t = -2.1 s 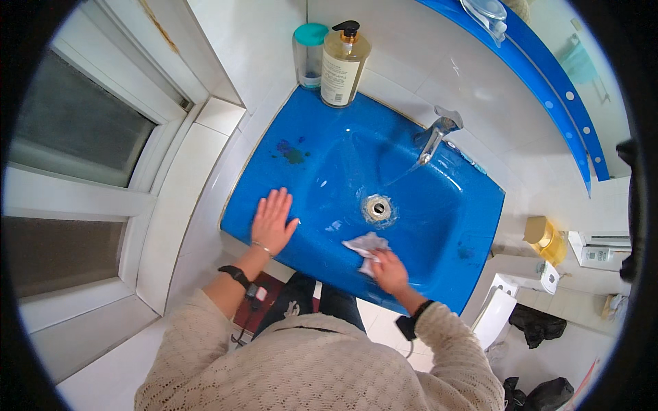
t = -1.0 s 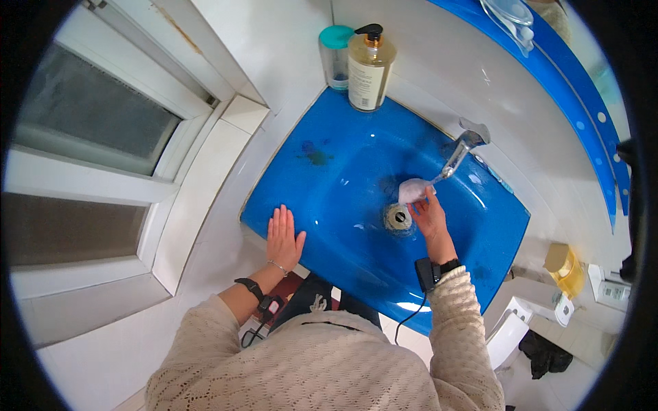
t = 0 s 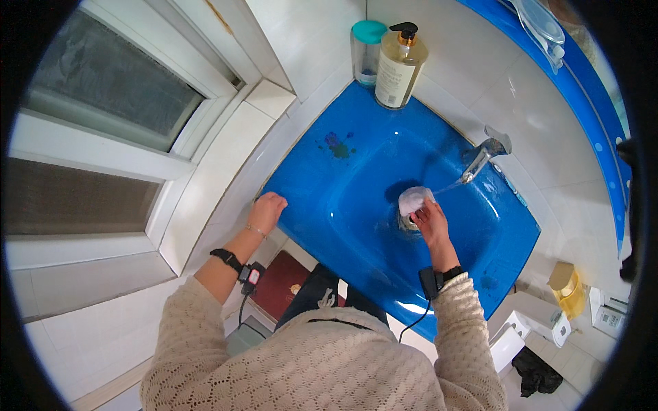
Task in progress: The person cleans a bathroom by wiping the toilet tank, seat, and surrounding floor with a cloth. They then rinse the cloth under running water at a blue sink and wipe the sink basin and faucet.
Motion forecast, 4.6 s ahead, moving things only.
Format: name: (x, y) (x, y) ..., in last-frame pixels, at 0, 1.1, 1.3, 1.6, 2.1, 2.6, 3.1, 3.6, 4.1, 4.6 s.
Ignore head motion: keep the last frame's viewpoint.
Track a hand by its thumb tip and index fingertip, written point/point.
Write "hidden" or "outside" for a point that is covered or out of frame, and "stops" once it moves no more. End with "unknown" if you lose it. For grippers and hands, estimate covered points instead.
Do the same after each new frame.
pale pink cloth: (413, 199) (444, 199) (443, 193) (441, 192) (439, 189) (428, 192) (438, 197) (428, 205) (440, 207) (430, 204)
left hand: (285, 203)/(283, 203) (454, 205)/(440, 182) (455, 195)/(442, 185) (440, 186)/(431, 188) (431, 210)/(426, 196) (393, 184)/(388, 183) (432, 212)/(429, 184) (435, 237)/(439, 215) (452, 205)/(452, 198) (440, 221)/(426, 190)
right hand: (428, 197)/(424, 196) (457, 194)/(445, 192) (453, 186)/(441, 185) (441, 185)/(434, 188) (463, 185)/(446, 180) (469, 200)/(467, 194) (479, 210)/(474, 200) (441, 189)/(419, 193) (432, 217)/(424, 212) (421, 215)/(426, 207)

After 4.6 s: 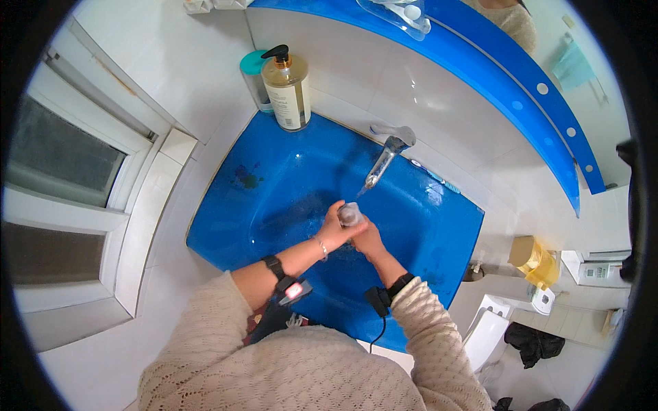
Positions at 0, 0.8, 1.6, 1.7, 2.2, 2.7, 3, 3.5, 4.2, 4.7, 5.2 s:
pale pink cloth: (350, 215) hidden (307, 241) (297, 234) (247, 214) (232, 226) (280, 283) (231, 235) (250, 160) (247, 221) (375, 314)
left hand: (361, 229)/(344, 202) (339, 237)/(333, 233) (293, 237)/(300, 226) (274, 226)/(282, 217) (190, 222)/(195, 216) (185, 251)/(189, 246) (192, 247)/(197, 243) (189, 244)/(195, 240) (193, 265)/(197, 260) (219, 245)/(224, 242) (270, 255)/(276, 254)
right hand: (341, 227)/(347, 218) (342, 230)/(343, 227) (300, 249)/(307, 229) (305, 239)/(312, 228) (256, 207)/(256, 203) (215, 252)/(203, 245) (279, 303)/(267, 296) (237, 203)/(245, 190) (243, 165)/(251, 144) (245, 276)/(241, 247) (385, 344)/(386, 332)

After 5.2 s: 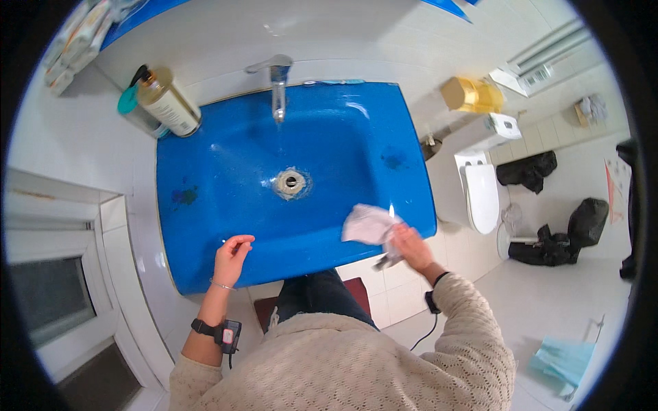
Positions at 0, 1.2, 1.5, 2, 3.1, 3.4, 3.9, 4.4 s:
pale pink cloth: (372, 228) (396, 106) (412, 144) (434, 226) (310, 270) (417, 238) (405, 139) (278, 121)
left hand: (247, 243)/(251, 238) (247, 228)/(249, 224) (252, 226)/(254, 222) (231, 258)/(235, 254) (219, 286)/(221, 280) (230, 265)/(233, 260) (250, 234)/(253, 228) (240, 243)/(241, 239)
right hand: (402, 247)/(393, 235) (385, 112)/(388, 101) (413, 137)/(417, 140) (427, 221)/(444, 221) (301, 259)/(295, 255) (423, 230)/(418, 228) (397, 142)/(404, 130) (259, 146)/(260, 130)

